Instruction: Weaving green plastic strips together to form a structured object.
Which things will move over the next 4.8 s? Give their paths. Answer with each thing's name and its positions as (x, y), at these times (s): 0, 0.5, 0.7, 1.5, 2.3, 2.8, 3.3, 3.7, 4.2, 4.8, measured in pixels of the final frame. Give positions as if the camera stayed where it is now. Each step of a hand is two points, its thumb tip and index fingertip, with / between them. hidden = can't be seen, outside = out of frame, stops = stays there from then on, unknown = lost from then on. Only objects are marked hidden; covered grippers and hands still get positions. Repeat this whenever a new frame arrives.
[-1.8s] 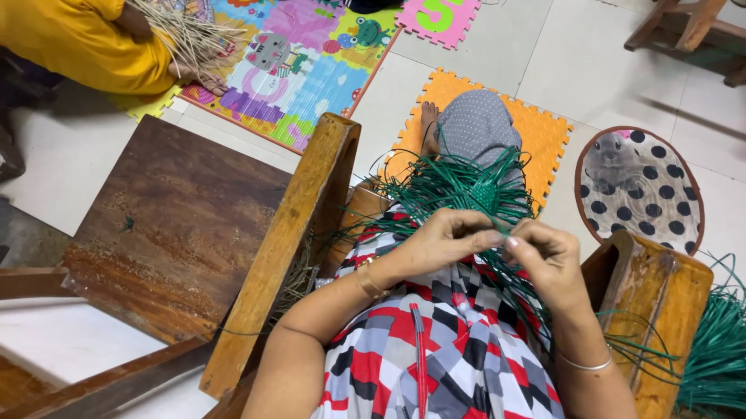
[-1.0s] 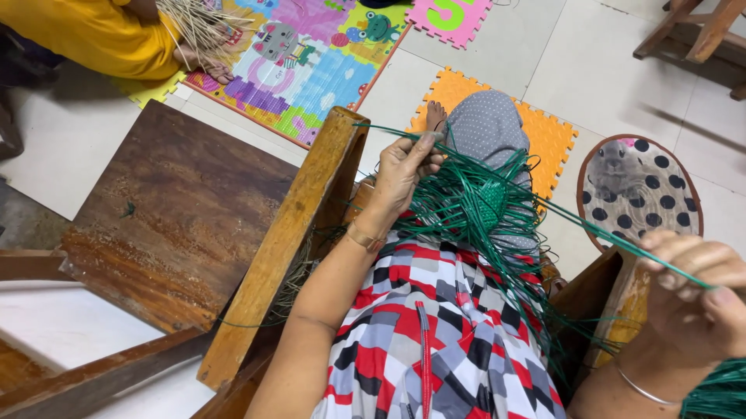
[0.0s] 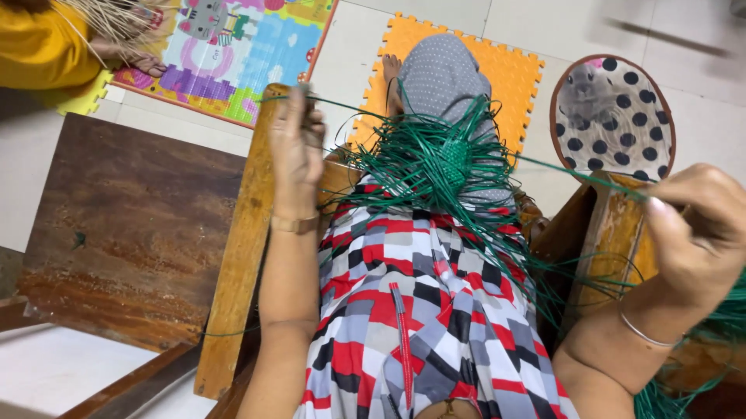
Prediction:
partly woven green plastic piece: (452, 162) (449, 161) (438, 165) (436, 172) (441, 168) (444, 169) (448, 175) (454, 174) (442, 179) (440, 178)
long green plastic strip: (478, 147) (392, 154) (319, 164) (335, 203) (330, 222) hidden hidden hidden hidden hidden
left hand: (297, 92)/(304, 88) (287, 108)/(230, 80) (395, 140)/(395, 131) (424, 159)/(428, 165) (424, 158)/(427, 160) (430, 165)/(433, 167) (435, 169)/(439, 170) (431, 167)/(433, 169) (429, 168)/(431, 169) (430, 160)/(438, 162)
right hand: (646, 190)/(642, 200) (459, 156)/(463, 160) (455, 151)/(461, 157) (443, 154)/(451, 157) (458, 170)/(462, 135) (441, 176)/(451, 118) (462, 158)/(453, 158) (525, 172)/(545, 123) (435, 160)/(436, 154) (443, 173)/(444, 167)

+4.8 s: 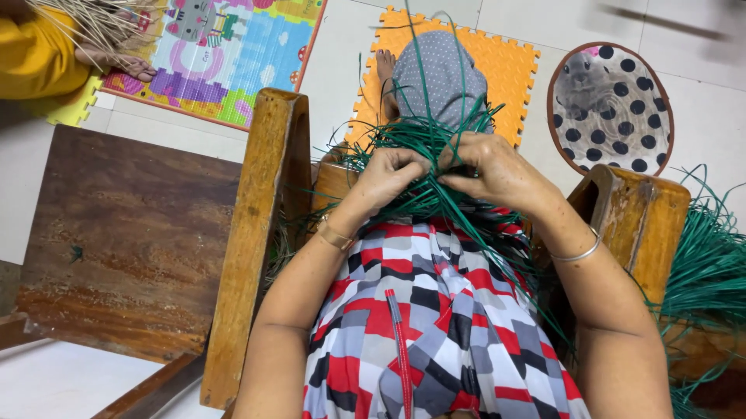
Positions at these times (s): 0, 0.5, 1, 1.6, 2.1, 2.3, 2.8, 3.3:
left hand: (426, 165)/(434, 166) (428, 171)/(428, 172) (421, 166)/(425, 166) (435, 172)/(432, 168) (430, 170)/(427, 174) (427, 163)/(425, 165) (434, 166)/(430, 169) (438, 178)/(431, 176)
right hand: (440, 179)/(440, 173) (431, 159)/(439, 151) (429, 170)/(435, 164) (431, 161)/(431, 153) (432, 161)/(432, 154) (433, 161)/(438, 160) (438, 156)/(435, 157) (452, 169)/(456, 166)

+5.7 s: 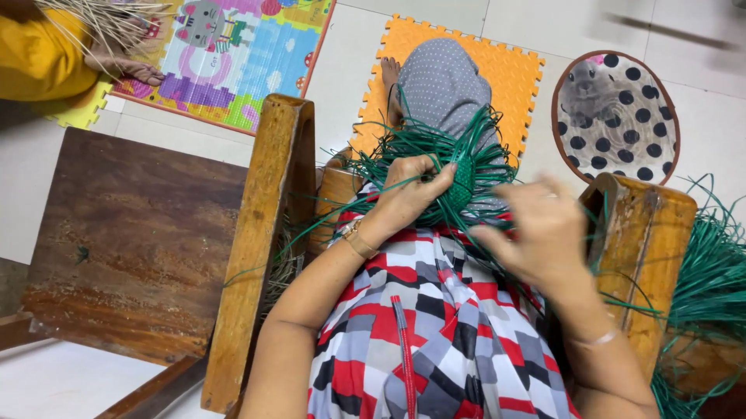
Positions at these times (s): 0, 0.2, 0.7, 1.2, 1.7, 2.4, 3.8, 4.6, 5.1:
partly woven green plastic piece: (457, 182) (449, 179) (447, 174) (433, 180) (443, 180) (391, 170) (426, 211) stops
bundle of green plastic strips: (708, 283) (708, 283) (708, 283) (708, 283) (708, 283) (708, 283) hidden (536, 203) (538, 206)
left hand: (451, 165)/(426, 186) (435, 151)/(425, 167) (382, 147)/(384, 147) (415, 182)/(416, 176) (414, 169)/(412, 191) (369, 163)/(369, 174) (342, 157)/(347, 151) (388, 181)/(397, 169) (427, 194)/(437, 175)
right hand: (482, 230)/(512, 196) (444, 227)/(465, 233) (446, 215)/(465, 214) (441, 203)/(444, 190) (440, 216)/(438, 212) (492, 225)/(499, 231) unknown

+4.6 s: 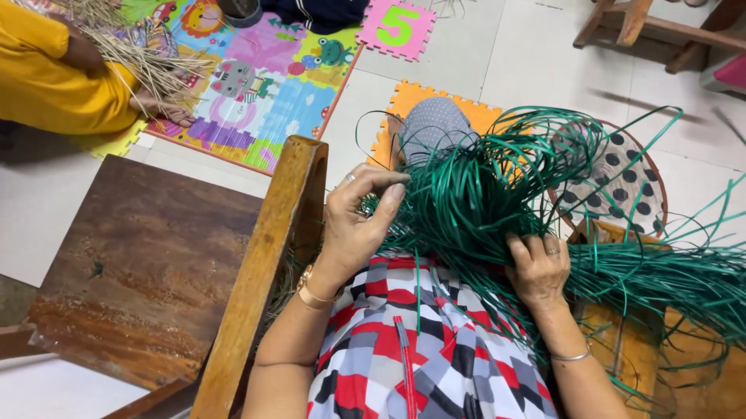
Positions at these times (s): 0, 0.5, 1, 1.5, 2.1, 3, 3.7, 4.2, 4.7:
bundle of green plastic strips: (530, 227) (531, 227) (532, 228) (534, 229) (585, 218) (669, 339) stops
long green plastic strip: hidden hidden hidden hidden (400, 174) (367, 166) (427, 162) (409, 166) (444, 162)
left hand: (402, 187)/(410, 178) (435, 195)/(443, 180) (448, 204)/(455, 191) (455, 210)/(443, 192) (369, 181)/(373, 180) (363, 169)/(369, 160) (394, 185)/(397, 169) (335, 169)/(342, 167) (390, 173)/(391, 166)
right hand: (503, 252)/(511, 238) (508, 252)/(507, 238) (507, 252)/(507, 239) (507, 251)/(506, 239) (586, 239)/(594, 230) (688, 277)/(681, 274) (415, 167)/(410, 164) (469, 143)/(455, 146) (430, 162)/(429, 175)

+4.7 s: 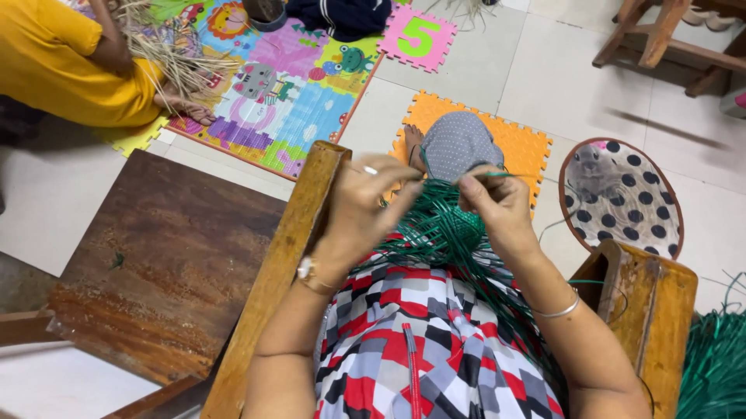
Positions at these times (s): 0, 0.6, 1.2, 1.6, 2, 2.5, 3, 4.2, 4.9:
long green plastic strip: (472, 176) (460, 213) (509, 204) (529, 208) (486, 204) (456, 214) (462, 200) (536, 227) (463, 218)
left hand: (420, 183)/(422, 176) (452, 208)/(451, 205) (368, 169)/(368, 172) (307, 160)/(305, 159) (455, 212)/(453, 191) (454, 225)/(455, 221) (457, 225)/(455, 225) (431, 238)/(434, 243) (462, 221)/(461, 215)
right hand: (459, 175)/(455, 187) (460, 211)/(457, 210) (714, 250)/(691, 254) (718, 205)/(697, 221) (475, 202)/(473, 204) (469, 225)/(454, 210) (475, 199)/(468, 198) (682, 146)/(678, 122) (469, 223)/(464, 221)

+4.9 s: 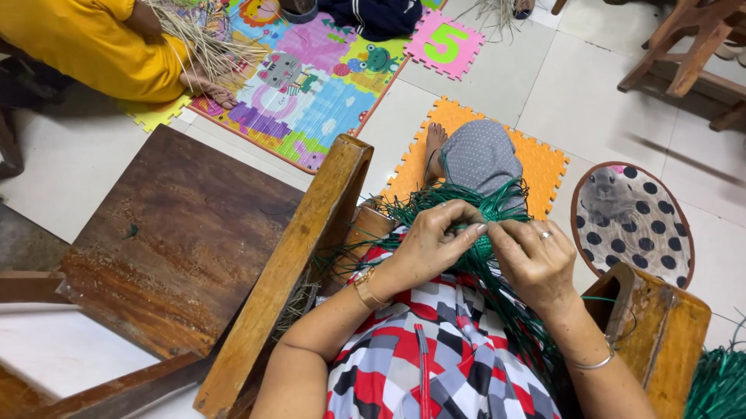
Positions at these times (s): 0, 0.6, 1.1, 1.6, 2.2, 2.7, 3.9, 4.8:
long green plastic strip: (486, 223) (508, 202) (529, 206) (491, 227) (546, 187) (521, 108) (477, 260) (513, 255)
left hand: (485, 227)/(484, 221) (481, 242)/(481, 240) (411, 235)/(413, 247) (483, 239)/(485, 232) (435, 172)/(435, 179) (375, 154)/(381, 142) (425, 173)/(434, 176) (388, 154)/(389, 157)
right hand: (491, 229)/(486, 227) (531, 196)/(524, 195) (638, 183)/(635, 178) (493, 245)/(487, 214) (641, 204)/(630, 217) (644, 174)/(642, 195) (521, 348)/(524, 338) (663, 367)/(657, 382)

